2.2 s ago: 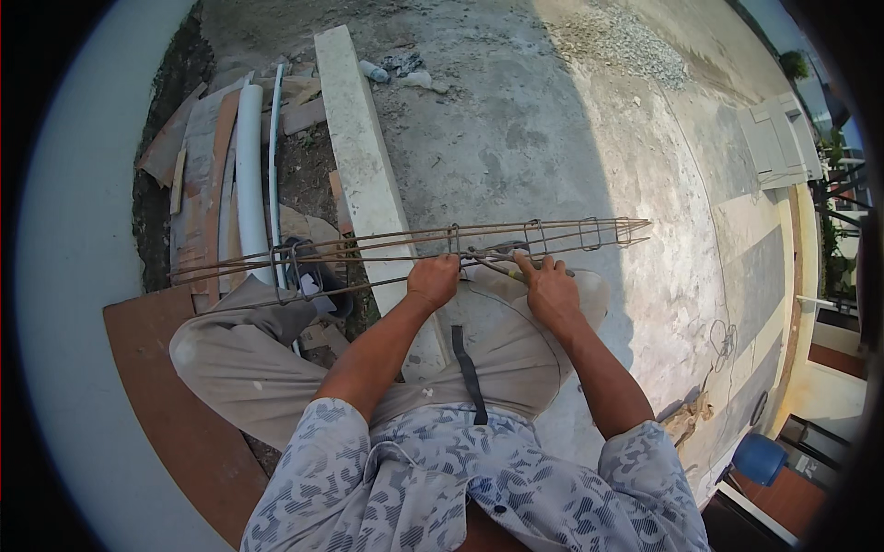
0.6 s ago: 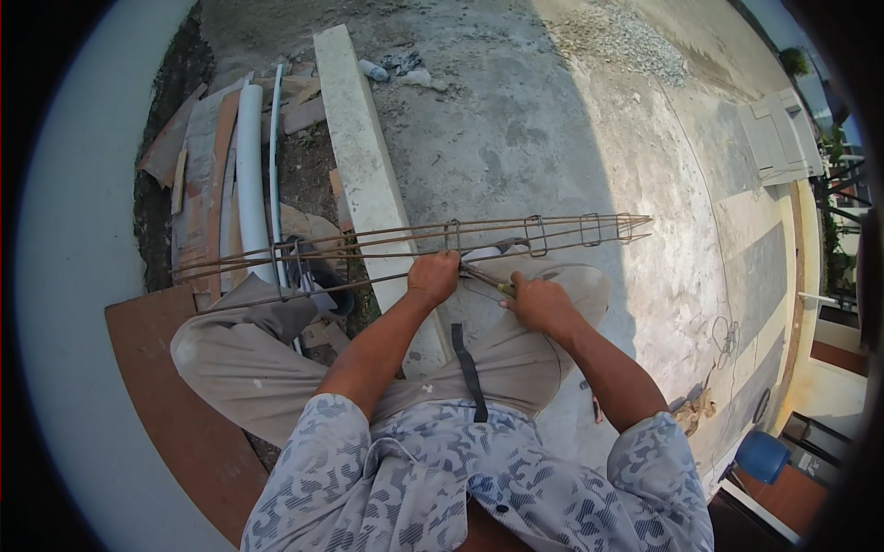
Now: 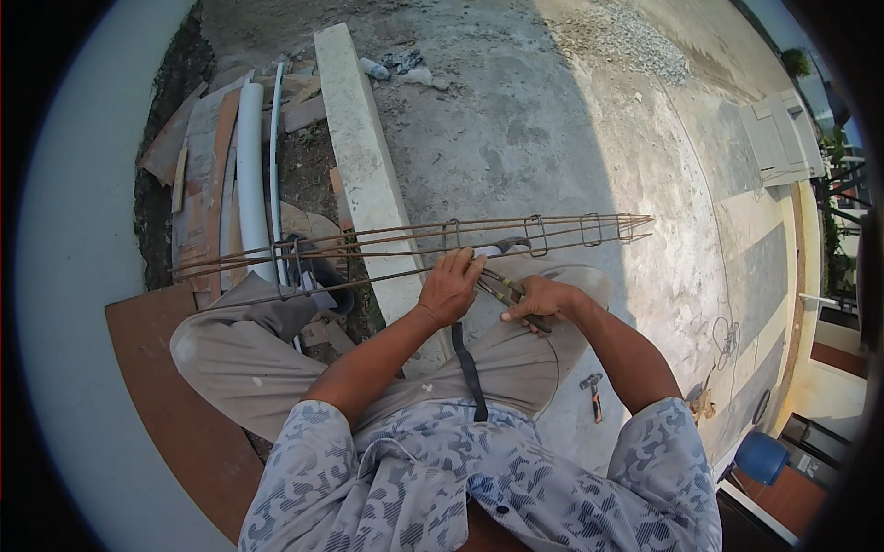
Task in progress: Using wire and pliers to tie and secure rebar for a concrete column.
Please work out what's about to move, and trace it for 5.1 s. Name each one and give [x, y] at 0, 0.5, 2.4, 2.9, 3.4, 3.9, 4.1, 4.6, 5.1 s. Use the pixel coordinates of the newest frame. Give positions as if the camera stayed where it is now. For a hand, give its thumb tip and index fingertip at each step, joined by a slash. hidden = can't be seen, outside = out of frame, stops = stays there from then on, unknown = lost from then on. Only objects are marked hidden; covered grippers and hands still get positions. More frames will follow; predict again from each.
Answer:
long-handled pliers: [503, 291] [501, 287] [496, 296] [455, 260] [453, 236] [374, 158] [374, 169] [365, 174] [365, 174]
thin tie wire: hidden hidden [548, 380] [539, 359] [595, 326] [595, 255] [584, 258] [541, 300] [513, 329]
left hand: [471, 280]/[475, 259] [505, 291]/[510, 287] [506, 304]/[517, 298] [459, 258]/[476, 249] [441, 266]/[478, 228] [391, 174]/[376, 146] [388, 188]/[378, 150] [459, 238]/[467, 224] [468, 268]/[475, 269]
right hand: [500, 318]/[517, 312] [521, 310]/[536, 292] [521, 328]/[525, 324] [504, 291]/[498, 293] [538, 256]/[534, 252] [600, 281]/[596, 276] [600, 291]/[598, 277] [547, 305]/[542, 296] [510, 355]/[512, 344]

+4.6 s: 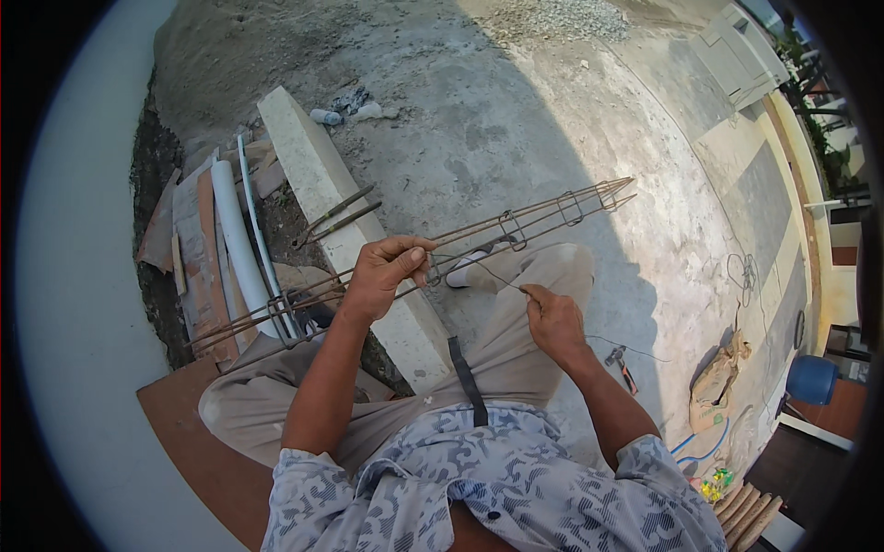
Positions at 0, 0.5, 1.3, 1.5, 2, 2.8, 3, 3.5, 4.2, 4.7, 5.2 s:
thin tie wire: [528, 293] [505, 327] [476, 279] [449, 292] [407, 328] [431, 302] [433, 302] [418, 315] [403, 319] stops
left hand: [425, 255]/[433, 240] [445, 280]/[455, 279] [315, 315]/[307, 315] [332, 306]/[325, 305] [337, 305]/[330, 307] [325, 309]/[314, 309] [341, 318]/[333, 317] stops
right hand: [535, 296]/[529, 288] [510, 352]/[512, 342] [471, 282]/[464, 289] [456, 297]/[446, 302] [405, 331]/[402, 335] [431, 307]/[426, 309] [436, 306]/[430, 307] [421, 319]/[423, 324] [406, 322]/[410, 325] [415, 325]/[414, 325] [415, 323]/[414, 321]

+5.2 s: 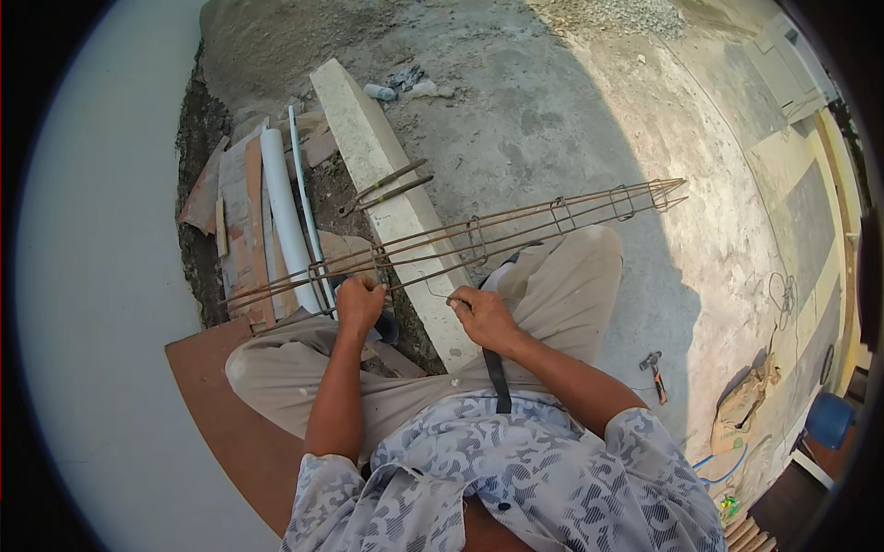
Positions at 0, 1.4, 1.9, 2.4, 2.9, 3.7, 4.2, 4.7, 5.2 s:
long-handled pliers: [387, 186] [387, 186] [387, 186] [387, 186] [387, 186] [392, 197] [508, 251] [510, 274] [510, 271]
thin tie wire: [449, 298] [460, 297] [473, 293] [479, 287] [424, 299] [455, 329] [473, 331] [475, 319] [471, 315]
left hand: [383, 286]/[376, 291] [303, 293]/[300, 298] [296, 285]/[285, 290] [419, 291]/[409, 281] [411, 288]/[419, 294] [376, 286]/[378, 295] [376, 274]/[372, 276] [370, 265]/[365, 261] [370, 263]/[364, 260]
right hand: [454, 302]/[453, 300] [466, 300]/[462, 301] [476, 294]/[473, 294] [481, 288]/[478, 290] [428, 304]/[431, 304] [422, 195]/[411, 180] [528, 278]/[535, 269] [514, 290]/[518, 284] [513, 295]/[513, 294]

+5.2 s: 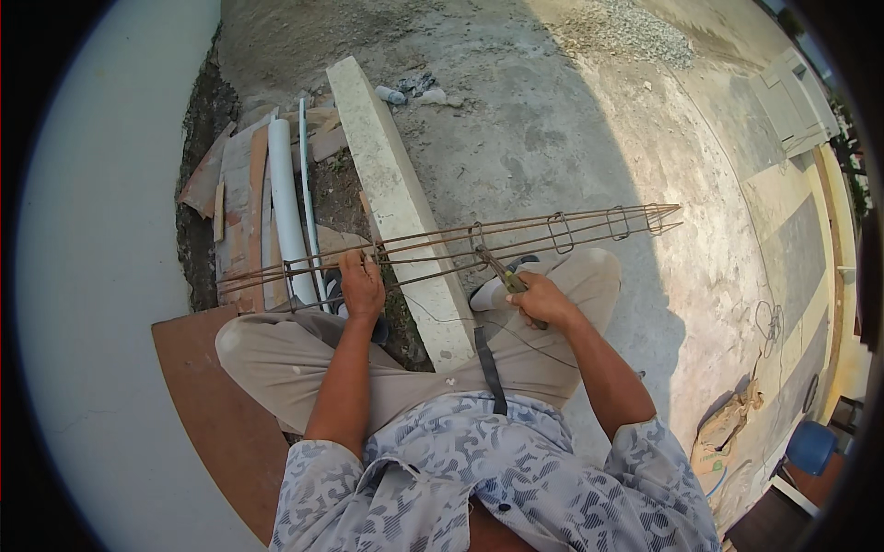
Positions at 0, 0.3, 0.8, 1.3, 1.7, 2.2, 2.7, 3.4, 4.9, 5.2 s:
long-handled pliers: [506, 277] [510, 290] [498, 315] [513, 288] [499, 257] [506, 250] [494, 245] [385, 184] [387, 193] [387, 193]
thin tie wire: [463, 319] [463, 318] [464, 326] [473, 321] [464, 321] [463, 322] [461, 322] [430, 311] [415, 314] [401, 303]
left hand: [368, 259]/[363, 255] [368, 255]/[364, 253] [368, 256]/[365, 256] [370, 253]/[368, 254] [369, 255]/[366, 258] [367, 256]/[363, 253] [364, 258]/[360, 259] [371, 264]/[368, 267] [383, 287]/[367, 285] [386, 287]/[372, 290]
right hand: [507, 302]/[506, 300] [516, 321]/[515, 319] [515, 329]/[512, 315] [523, 309]/[524, 302] [499, 274]/[504, 275] [503, 264]/[506, 264] [490, 269]/[494, 250] [399, 215]/[396, 191] [411, 321]/[410, 323] [400, 308]/[399, 305]

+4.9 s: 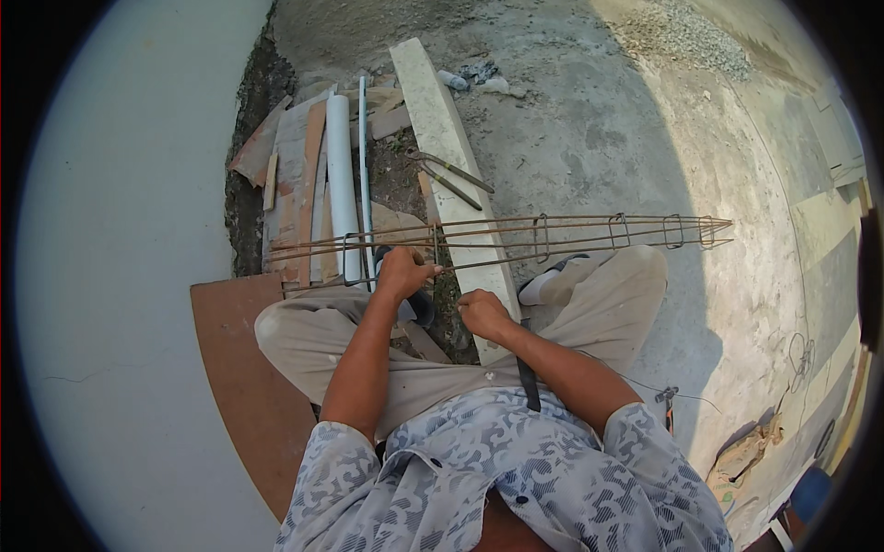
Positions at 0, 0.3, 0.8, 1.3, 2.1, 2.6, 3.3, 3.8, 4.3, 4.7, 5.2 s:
thin tie wire: [466, 301] [453, 288] [455, 288] [534, 304] [503, 243] [501, 245] [503, 326] [491, 329] [459, 251] [447, 276] hidden
left hand: [436, 270]/[419, 267] [439, 270]/[424, 272] [442, 271]/[431, 269] [438, 271]/[431, 271] [443, 274]/[434, 267] [443, 275]/[434, 267] [446, 273]/[444, 267] [442, 277]/[446, 273] [447, 279]/[449, 274] [446, 280]/[447, 273] [452, 284]/[451, 252]
right hand: [461, 308]/[459, 309] [451, 293]/[450, 290] [453, 291]/[453, 288] [454, 264]/[458, 263] [469, 288]/[465, 271] [459, 293]/[462, 284] [526, 367]/[545, 359] [483, 352]/[509, 325] [466, 253]/[468, 252] [452, 274]/[466, 266] [474, 181]/[465, 154]

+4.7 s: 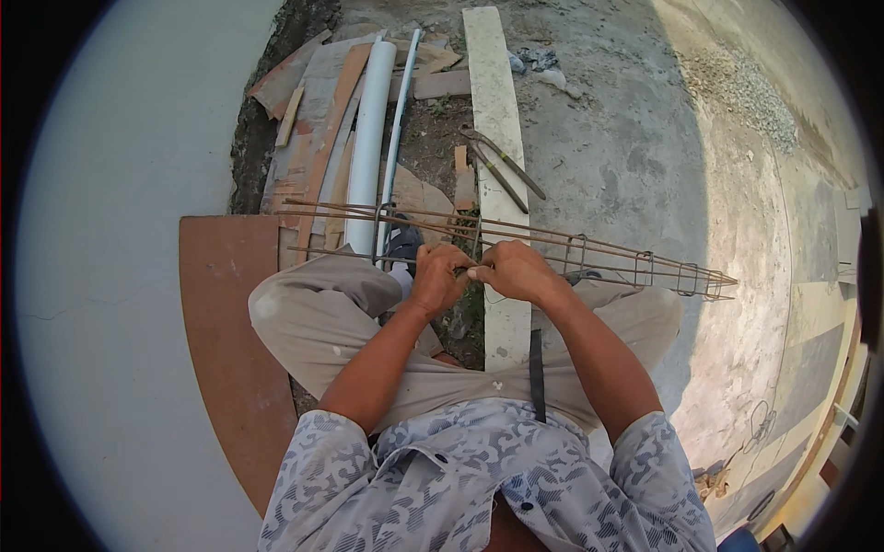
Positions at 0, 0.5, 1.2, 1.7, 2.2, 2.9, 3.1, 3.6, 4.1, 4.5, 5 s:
long-handled pliers: [501, 166] [503, 159] [525, 272] [520, 287] [518, 278] [523, 277] [516, 280] [511, 307] [519, 320] [522, 321] [516, 331]
left hand: [469, 273]/[472, 267] [474, 279]/[483, 247] [464, 273]/[480, 213] [465, 272]/[478, 209] [466, 273]/[478, 213] [462, 272]/[481, 213] [461, 272]/[484, 216] [458, 273]/[484, 219] [501, 321]/[528, 294] [509, 316]/[516, 307] [509, 330]/[516, 320]
right hand: [481, 272]/[495, 265] [523, 178]/[521, 146] [543, 303]/[545, 286] [522, 315]/[525, 304] [533, 312]/[532, 280] [543, 286]/[526, 258] [539, 287]/[521, 263] [504, 335]/[523, 332] [511, 339]/[517, 341] [517, 354]/[539, 328] [507, 360]/[515, 357]

